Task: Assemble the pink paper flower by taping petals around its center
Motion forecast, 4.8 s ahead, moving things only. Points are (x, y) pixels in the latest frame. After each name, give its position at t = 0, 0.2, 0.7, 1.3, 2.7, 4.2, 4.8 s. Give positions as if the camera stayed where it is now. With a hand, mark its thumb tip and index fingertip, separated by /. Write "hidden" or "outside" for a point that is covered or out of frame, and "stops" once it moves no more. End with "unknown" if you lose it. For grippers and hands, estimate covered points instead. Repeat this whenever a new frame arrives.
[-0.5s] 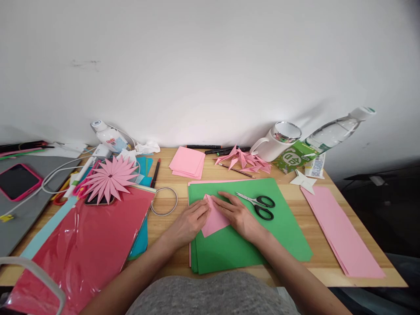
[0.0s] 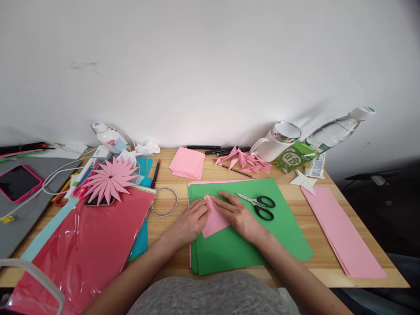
partly folded pink paper square: (214, 218) (214, 218) (214, 218) (215, 218) (217, 217) (224, 224) (223, 224)
left hand: (206, 218)/(213, 212) (205, 216)/(213, 212) (204, 213)/(209, 212) (207, 215)/(212, 208) (207, 216)/(217, 209) (212, 228)/(215, 225) (209, 226)/(213, 221)
right hand: (224, 213)/(210, 202) (224, 213)/(210, 202) (224, 212)/(210, 203) (226, 212)/(210, 203) (230, 207)/(224, 205) (227, 215)/(224, 201) (221, 218)/(219, 205)

